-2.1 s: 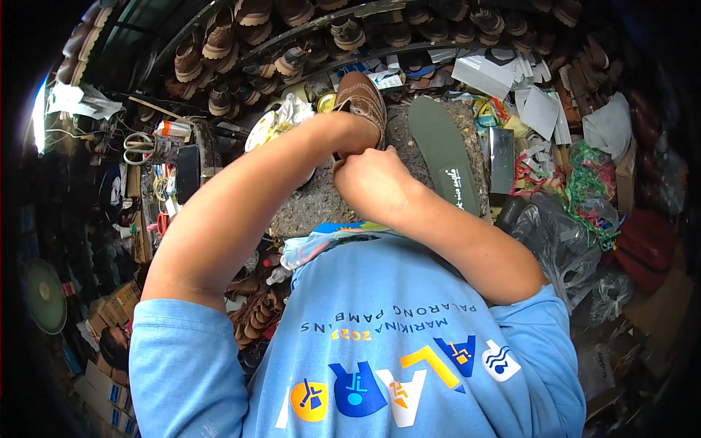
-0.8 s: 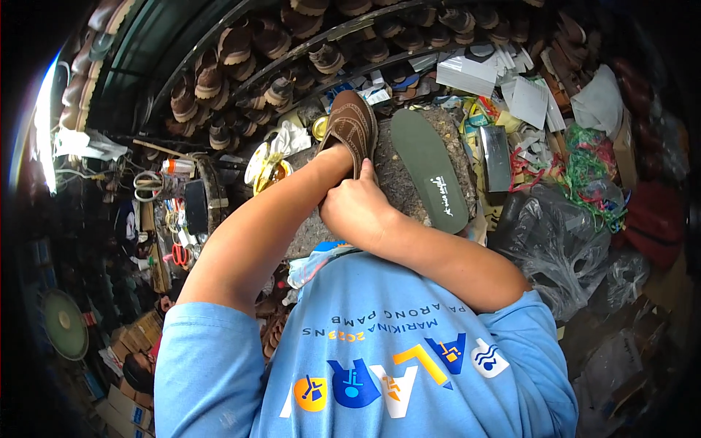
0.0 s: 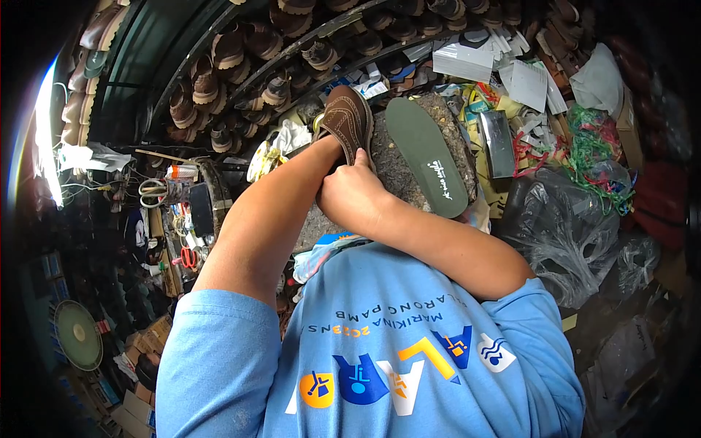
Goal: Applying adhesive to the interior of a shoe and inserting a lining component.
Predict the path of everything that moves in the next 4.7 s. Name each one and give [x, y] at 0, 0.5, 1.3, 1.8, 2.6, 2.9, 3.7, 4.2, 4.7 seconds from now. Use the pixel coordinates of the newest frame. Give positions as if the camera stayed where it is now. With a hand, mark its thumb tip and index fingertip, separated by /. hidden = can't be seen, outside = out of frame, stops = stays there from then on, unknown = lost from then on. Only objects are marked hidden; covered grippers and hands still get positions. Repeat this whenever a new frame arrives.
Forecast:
brown leather brogue shoe: [346, 127] [342, 127] [326, 149] [344, 147] [376, 125] [374, 122] [326, 153] [342, 155] [345, 153]
dark green insole with white lettering: hidden hidden [338, 196] [345, 200] [352, 191] [354, 193] [357, 198] [366, 192] [362, 198]
right hand: [337, 203]/[340, 204] [344, 205]/[341, 198] [372, 211]/[369, 202] [372, 215]/[378, 213] [412, 100]/[368, 112] [406, 103]/[368, 115] [392, 124]/[391, 114] [393, 210]/[400, 205] [394, 215]/[394, 210]

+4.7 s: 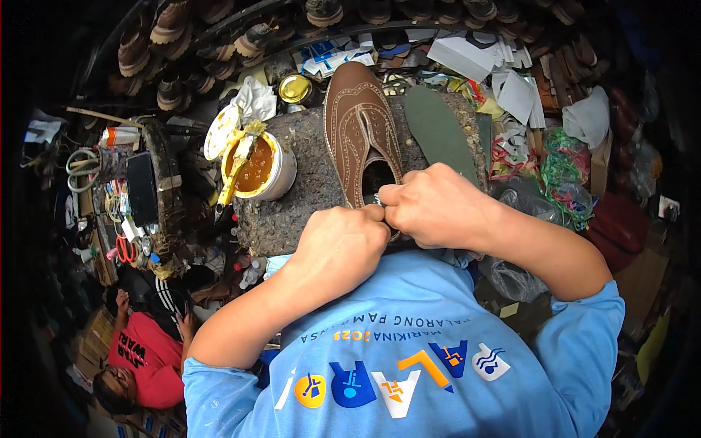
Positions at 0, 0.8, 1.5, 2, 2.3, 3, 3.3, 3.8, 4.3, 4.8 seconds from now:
brown leather brogue shoe: [363, 140] [366, 141] [365, 134] [363, 135] [364, 135] [365, 133] [373, 149] [370, 142] [383, 153] [375, 147]
yellow-handled glue brush: [238, 164] [238, 164] [238, 164] [238, 164] [238, 164] [238, 164] [238, 164] [238, 164] [234, 165] [203, 166]
dark green insole with white lettering: [376, 198] [384, 198] [386, 197] [387, 197] [388, 196] [382, 199] [383, 203] [371, 180] [401, 194] [393, 196]
left hand: [372, 244]/[366, 241] [377, 245]/[371, 246] [377, 245]/[373, 239] [378, 245]/[373, 244] [374, 238]/[369, 235] [371, 250]/[372, 241] [365, 169]/[358, 122] [326, 164]/[310, 140] [231, 209]/[215, 176] [178, 168]/[179, 176]
right hand: [408, 220]/[409, 215] [419, 215]/[424, 210] [418, 197]/[423, 198] [420, 220]/[427, 215] [420, 212]/[420, 210] [408, 196]/[388, 174] [384, 157]/[383, 133] [373, 133]/[367, 119] [397, 145]/[394, 142] [405, 133]/[384, 128]

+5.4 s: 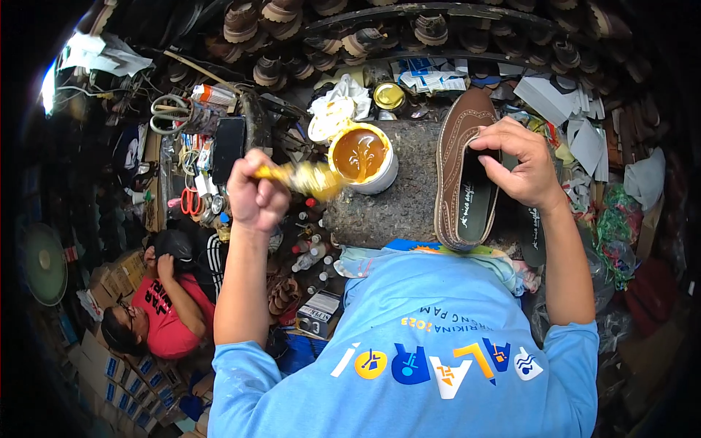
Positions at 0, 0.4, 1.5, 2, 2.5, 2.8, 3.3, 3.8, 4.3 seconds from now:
brown leather brogue shoe: [467, 166] [465, 176] [470, 167] [469, 164] [471, 168] [474, 168] [472, 167] [474, 164] [471, 152]
yellow-handled glue brush: [294, 176] [212, 97] [468, 204] [467, 192] [462, 195] [459, 193] [468, 217] [472, 188] [465, 196]
dark green insole with white lettering: [473, 208] [476, 214] [480, 214] [481, 206] [478, 207] [478, 205] [470, 200] [475, 226] [478, 216]
left hand: [273, 160]/[271, 174] [136, 143]/[156, 138] [464, 220]/[467, 212] [461, 207]/[466, 201] [459, 222]/[469, 213] [460, 216]/[468, 205] [464, 233]/[466, 234] [463, 185]/[462, 179] [460, 191]/[465, 184]
right hand: [493, 157]/[478, 146] [500, 163]/[483, 155] [491, 165]/[468, 148] [486, 163]/[466, 150] [480, 159]/[458, 143] [481, 158]/[456, 142] [482, 162]/[461, 148] [489, 161]/[470, 150] [490, 162]/[471, 150]

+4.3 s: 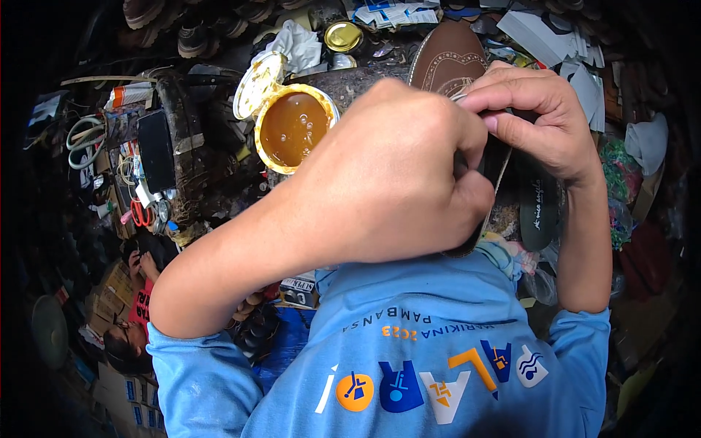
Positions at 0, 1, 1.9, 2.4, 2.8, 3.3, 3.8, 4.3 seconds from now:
brown leather brogue shoe: [460, 109] [472, 133] [473, 139] [468, 142] [471, 135] [465, 128] stops
yellow-handled glue brush: [462, 174] [455, 201] [467, 208] [473, 212] [472, 195] [462, 196] [459, 175] [478, 214]
dark green insole with white lettering: [472, 208] [479, 180] [474, 189] [468, 188] [469, 189] [467, 184] [472, 186] [461, 180]
left hand: [445, 176]/[453, 165] [419, 211]/[459, 213] [419, 219]/[456, 218] [416, 271]/[452, 253] [439, 273]/[472, 247] [429, 248]/[460, 235] [422, 259]/[459, 239] [436, 260]/[465, 238]
right hand: [489, 126]/[460, 108] [480, 129]/[449, 109] [471, 122]/[438, 104] [467, 120]/[434, 104] [492, 129]/[464, 110] [481, 125]/[454, 107] [478, 126]/[447, 107] [471, 124]/[440, 106]

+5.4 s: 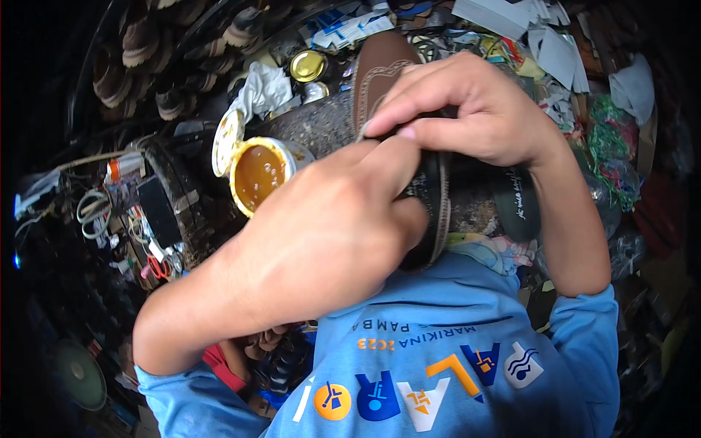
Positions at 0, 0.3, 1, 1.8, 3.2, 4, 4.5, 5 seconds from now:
brown leather brogue shoe: [400, 137] [404, 144] [407, 145] [389, 161] hidden hidden hidden hidden
brown leather brogue shoe: hidden hidden hidden hidden outside [402, 174] [397, 182] [398, 182]
yellow-handled glue brush: [415, 200] [414, 193] [387, 270] [249, 179] [249, 179] [249, 179] [254, 182] [162, 210]
left hand: [383, 252]/[392, 240] [398, 285]/[420, 257] [349, 338]/[361, 320] [431, 261]/[429, 222] [421, 197]/[439, 166] [380, 162]/[348, 119] [271, 224]/[236, 195] [147, 272]/[145, 242]
right hand: [412, 134]/[377, 126] [414, 138]/[381, 130] [416, 138]/[381, 130] [403, 112]/[383, 109] [549, 208]/[563, 193] [426, 118]/[417, 94] [442, 134]/[424, 147] [432, 129]/[413, 135]

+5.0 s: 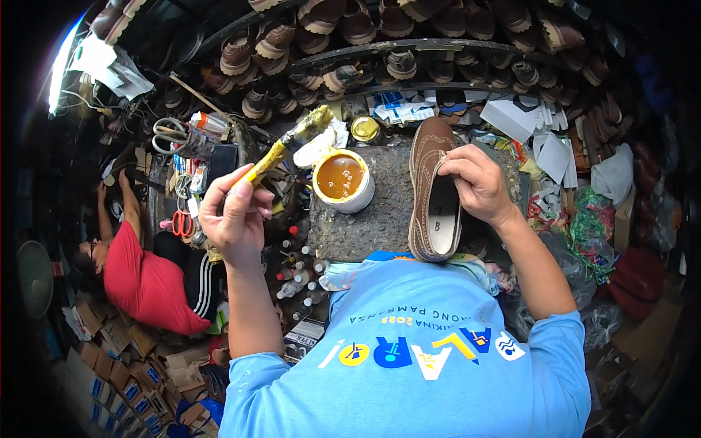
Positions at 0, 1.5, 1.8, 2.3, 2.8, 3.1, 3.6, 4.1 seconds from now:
brown leather brogue shoe: [435, 188] [429, 184] [428, 189] [430, 190] [430, 182] [431, 176] stops
yellow-handled glue brush: [276, 153] [284, 199] [196, 99] [192, 118] [431, 212] [438, 201] [441, 204] [444, 208]
left hand: [237, 184]/[246, 166] [272, 181]/[274, 194] [130, 128]/[153, 123] [114, 186]/[129, 137] [428, 237]/[433, 226] [440, 221]/[433, 216] [434, 206]/[435, 201] [439, 212]/[430, 217]
right hand: [453, 175]/[444, 171] [454, 172]/[432, 161] [453, 172]/[432, 160] [452, 174]/[431, 162] [450, 177]/[420, 165] stops

